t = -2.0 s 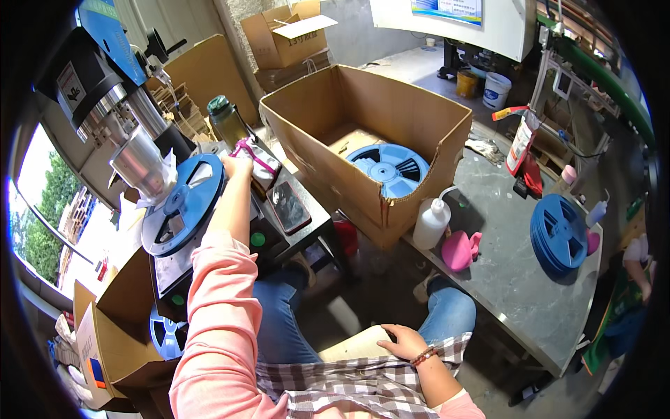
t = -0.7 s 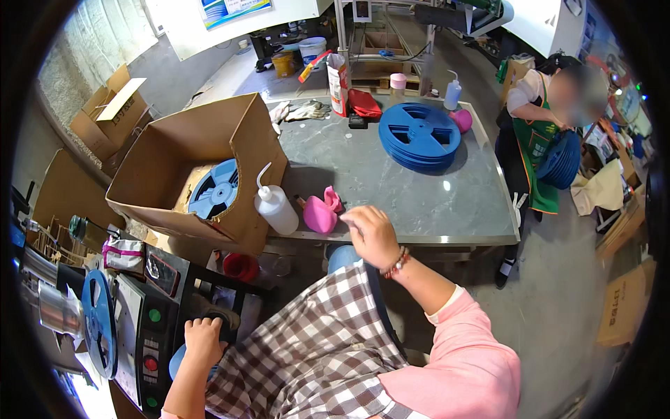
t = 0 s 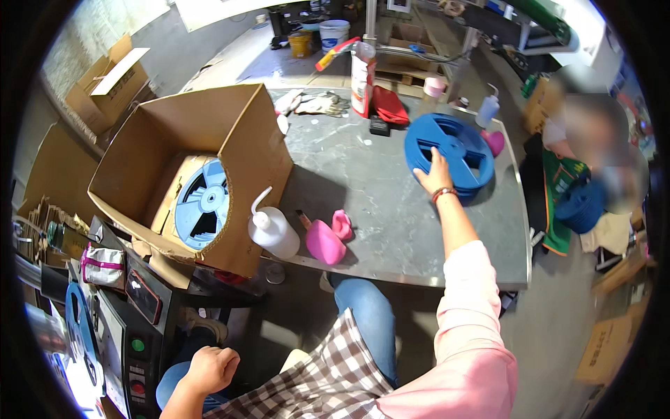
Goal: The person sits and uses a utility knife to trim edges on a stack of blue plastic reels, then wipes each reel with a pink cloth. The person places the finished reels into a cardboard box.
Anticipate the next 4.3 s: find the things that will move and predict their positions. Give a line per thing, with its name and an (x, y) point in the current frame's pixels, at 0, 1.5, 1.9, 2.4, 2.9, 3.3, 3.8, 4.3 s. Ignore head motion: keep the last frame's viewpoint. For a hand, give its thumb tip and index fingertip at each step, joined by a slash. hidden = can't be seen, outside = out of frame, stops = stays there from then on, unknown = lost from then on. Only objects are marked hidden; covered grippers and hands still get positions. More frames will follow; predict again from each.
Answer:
stack of blue plastic reels: (449, 154) (237, 369) (237, 382) (238, 381) (234, 377) (239, 379) (245, 377) (249, 365)
utility knife: (304, 219) hidden hidden hidden hidden hidden (297, 201) hidden
left hand: (239, 364)/(234, 361) outside/(243, 400) outside/(269, 400) outside/(271, 414) outside/(270, 415) outside/(263, 403) (251, 417)/(251, 396) (255, 418)/(255, 397)
right hand: (416, 171)/(434, 147) (270, 413)/(267, 396) outside outside outside (322, 265)/(319, 260) (303, 202)/(299, 192) (310, 207)/(317, 204)

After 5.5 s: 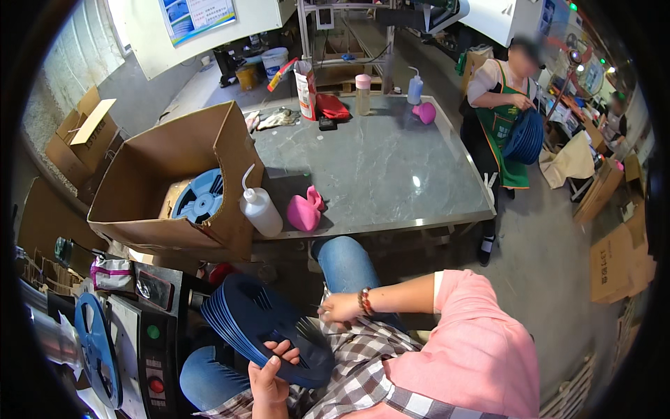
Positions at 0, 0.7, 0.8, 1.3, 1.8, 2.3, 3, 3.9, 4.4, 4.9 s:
left hand: (276, 357)/(272, 343) (272, 354)/(269, 342) (271, 355)/(269, 341) (265, 353)/(262, 338) (251, 352)/(255, 339) (257, 352)/(258, 338) (260, 353)/(259, 339) (262, 354)/(261, 341) (265, 355)/(263, 343) unknown
right hand: (322, 319)/(319, 315) (357, 328)/(350, 325) (356, 328)/(349, 325) (357, 329)/(348, 327) (346, 330)/(337, 328) (351, 329)/(341, 326) stops

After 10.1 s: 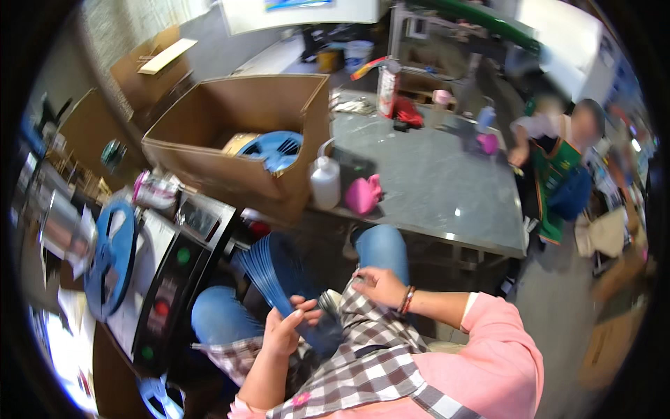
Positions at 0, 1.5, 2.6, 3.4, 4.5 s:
utility knife: (357, 279) (319, 289) stops
left hand: (299, 311)/(299, 299) (329, 326)/(326, 304) (330, 327)/(329, 305) (329, 328)/(330, 306) (327, 325)/(325, 303)
right hand: (354, 288)/(355, 278) (327, 292)/(317, 280) stops

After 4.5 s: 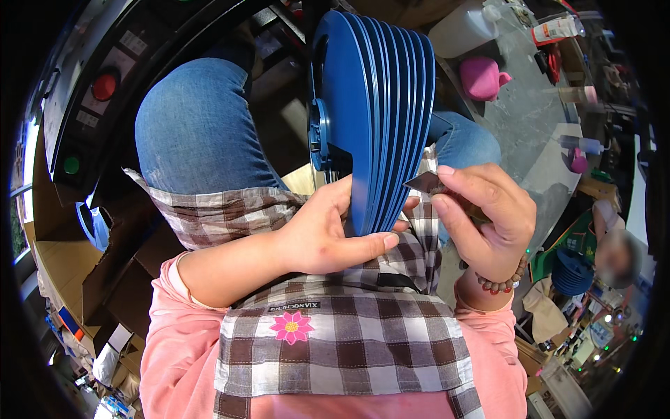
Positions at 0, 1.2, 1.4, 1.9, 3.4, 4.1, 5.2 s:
utility knife: (431, 185) (415, 207) (408, 228) (430, 183) (436, 188) (436, 187) (431, 189)
left hand: (393, 241)/(405, 194) (397, 240)/(407, 199) (392, 244)/(407, 187) (390, 247)/(405, 181) (392, 252)/(412, 192) stops
right hand: (439, 199)/(444, 169) (427, 215)/(427, 190) (423, 233)/(420, 209) (440, 199)/(441, 166) stops

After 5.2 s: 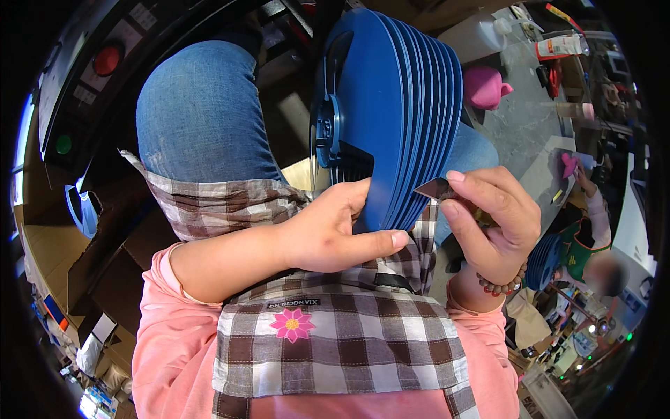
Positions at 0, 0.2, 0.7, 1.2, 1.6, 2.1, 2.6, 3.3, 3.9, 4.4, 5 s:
utility knife: (441, 191) (436, 188) (422, 216) (435, 180) (430, 205) (433, 174) (436, 171) (436, 174) (436, 178) (429, 210) (412, 221)
right hand: (448, 204)/(453, 172) (447, 200)/(451, 170) (432, 223)/(433, 197) (445, 191)/(449, 162) (436, 215)/(439, 189) (440, 186)/(445, 156) (442, 186)/(447, 156) (442, 188)/(447, 159) (442, 192)/(447, 163) (438, 217)/(438, 190) (427, 226)/(425, 204)

